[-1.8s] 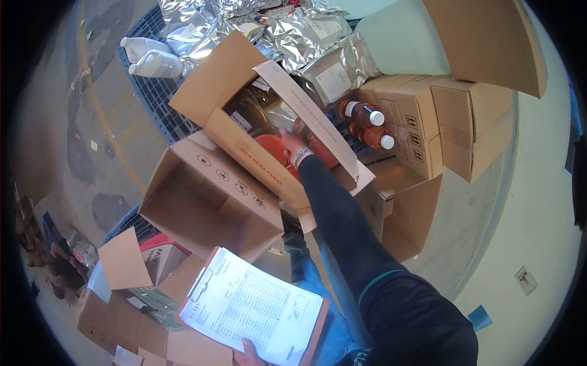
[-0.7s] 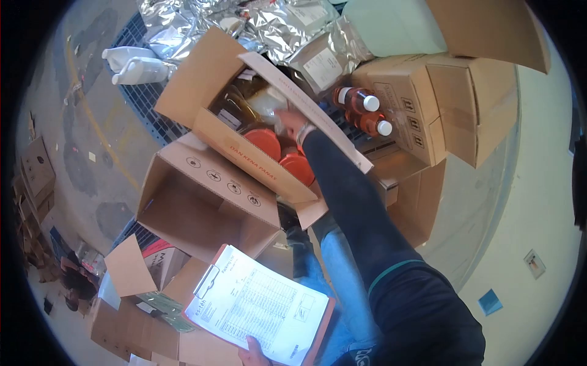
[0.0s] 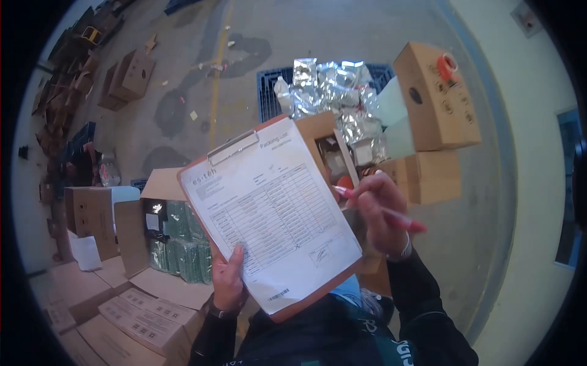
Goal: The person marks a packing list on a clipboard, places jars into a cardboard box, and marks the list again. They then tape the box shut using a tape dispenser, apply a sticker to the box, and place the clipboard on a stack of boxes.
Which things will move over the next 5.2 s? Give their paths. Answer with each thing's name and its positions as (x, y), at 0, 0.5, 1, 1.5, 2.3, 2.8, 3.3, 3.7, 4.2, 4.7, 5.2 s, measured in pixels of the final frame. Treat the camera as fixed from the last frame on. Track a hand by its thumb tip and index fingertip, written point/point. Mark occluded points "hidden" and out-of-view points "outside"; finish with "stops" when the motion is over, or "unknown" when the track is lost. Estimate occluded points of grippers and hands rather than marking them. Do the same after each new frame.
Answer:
clipboard with packing list: (271, 218) (278, 216) (279, 214) (280, 208) (274, 204) (341, 191) (444, 177) (436, 167) stops
red pen: (382, 210) (389, 269) (399, 257) (394, 250) (413, 243) (400, 223) (450, 208) (439, 183) (437, 165) stops
left hand: (237, 247)/(240, 230) (250, 270)/(254, 246) (248, 275)/(252, 247) (247, 273)/(245, 240) (236, 258)/(238, 234) (312, 201)/(305, 188) (365, 204)/(357, 203) (356, 203)/(348, 202) (340, 185)/(338, 182) (321, 183)/(317, 180) (309, 125)/(289, 128)
right hand: (360, 197)/(357, 194) (368, 300)/(358, 271) (388, 254)/(376, 252) (371, 236)/(382, 248) (418, 221)/(409, 217) (396, 225)/(384, 222) (448, 199)/(445, 200) (438, 183)/(439, 184) (375, 187)/(372, 181) (357, 181)/(355, 177) (350, 175)/(350, 173)

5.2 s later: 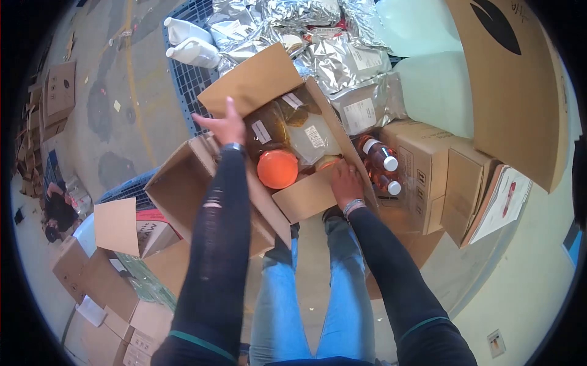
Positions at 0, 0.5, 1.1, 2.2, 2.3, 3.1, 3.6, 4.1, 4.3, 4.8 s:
cardboard box of jars with red lettering: (292, 148) (295, 153) (292, 152) (309, 154) (305, 158) (300, 161) (296, 160) (295, 159) (294, 159) (300, 167)
orange tape dispenser: hidden hidden hidden hidden hidden hidden (313, 75) (284, 87) (287, 92) (287, 132)
left hand: (229, 97)/(194, 116) (281, 181)/(269, 149) (265, 176)/(235, 171) (291, 144)/(257, 113) (294, 145)/(257, 114) (292, 144)/(257, 113) (291, 143)/(258, 113) (289, 144)/(258, 115) (288, 144)/(258, 114) (265, 131)/(252, 115)
right hand: (337, 176)/(337, 171) (336, 176)/(336, 170) (338, 169)/(325, 153) (328, 181)/(336, 141) (447, 162)/(477, 72) unknown

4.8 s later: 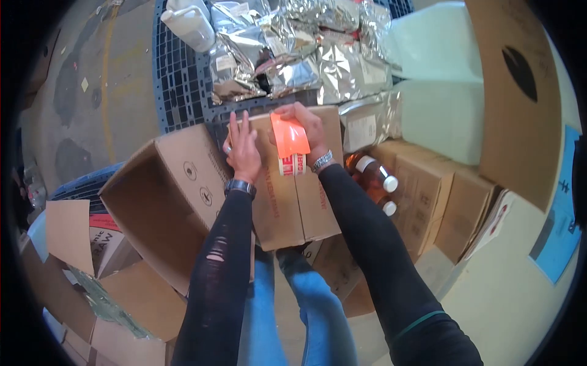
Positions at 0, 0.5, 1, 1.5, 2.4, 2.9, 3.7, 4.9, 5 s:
orange tape dispenser: (291, 139) (308, 273) (304, 264) (366, 312) (564, 171) stops
left hand: (259, 135)/(246, 112) (249, 131)/(256, 121) (314, 226)/(306, 202) (283, 155)/(268, 119) unknown
right hand: (275, 128)/(284, 119) (306, 261)/(304, 254) (308, 250)/(306, 245) (371, 303)/(372, 295) (545, 283)/(565, 257) outside outside unknown

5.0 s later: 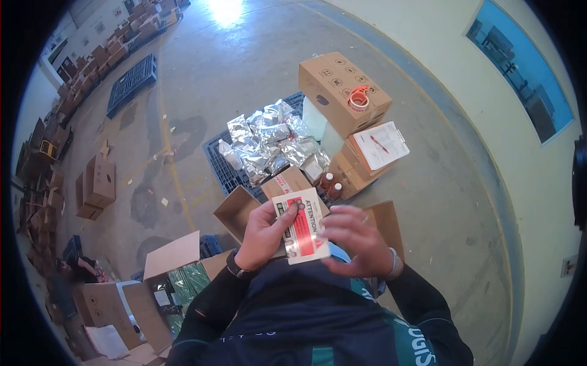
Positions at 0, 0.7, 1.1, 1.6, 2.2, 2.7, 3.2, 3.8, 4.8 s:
red and white attention sticker: (302, 225) (302, 232) (275, 238) (248, 268) (243, 265) (232, 266) (236, 271) (237, 275) (232, 282)
left hand: (292, 208)/(300, 204) (272, 281)/(257, 231) (247, 319)/(214, 277) (235, 262)/(233, 239) (234, 249)/(237, 235) (217, 260)/(218, 245) (226, 266)/(226, 255) (226, 274)/(226, 266) (226, 275)/(226, 265)
right hand: (328, 250)/(325, 233) (317, 215)/(320, 196) (282, 219)/(280, 202) (254, 241)/(253, 227) (242, 240)/(242, 229) (238, 240)/(240, 234) (247, 245)/(245, 239) (249, 254)/(253, 249) (240, 261)/(238, 261)

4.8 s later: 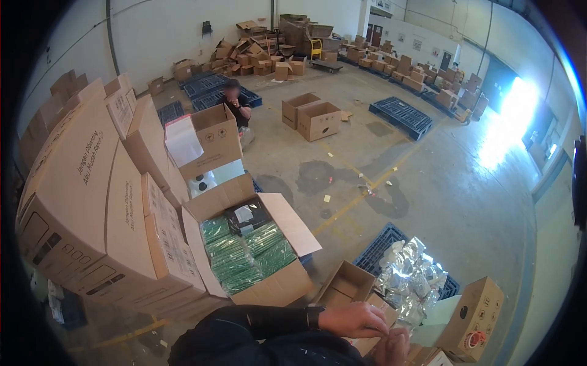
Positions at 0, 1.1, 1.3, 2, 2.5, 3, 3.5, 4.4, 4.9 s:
red and white attention sticker: (367, 339) (367, 337) (367, 337) (367, 338) (367, 339) (377, 331) (388, 328) (384, 322) (401, 320)
pale yellow sticker backing paper: hidden hidden hidden hidden hidden hidden (375, 317) (382, 307) (378, 303)
left hand: (379, 337)/(385, 333) (379, 333)/(387, 330) (379, 334)/(386, 330) (379, 336)/(386, 330) (382, 333)/(395, 327) (384, 327)/(385, 325) (379, 302)/(384, 301) (377, 297)/(382, 298) (373, 288)/(376, 289)
right hand: (386, 339)/(388, 338) (385, 335)/(394, 341) (385, 335)/(393, 341) (386, 336)/(393, 343) (389, 336)/(395, 341) (388, 333)/(393, 341) (384, 333)/(392, 337) (375, 329)/(373, 326) (396, 327)/(399, 315)

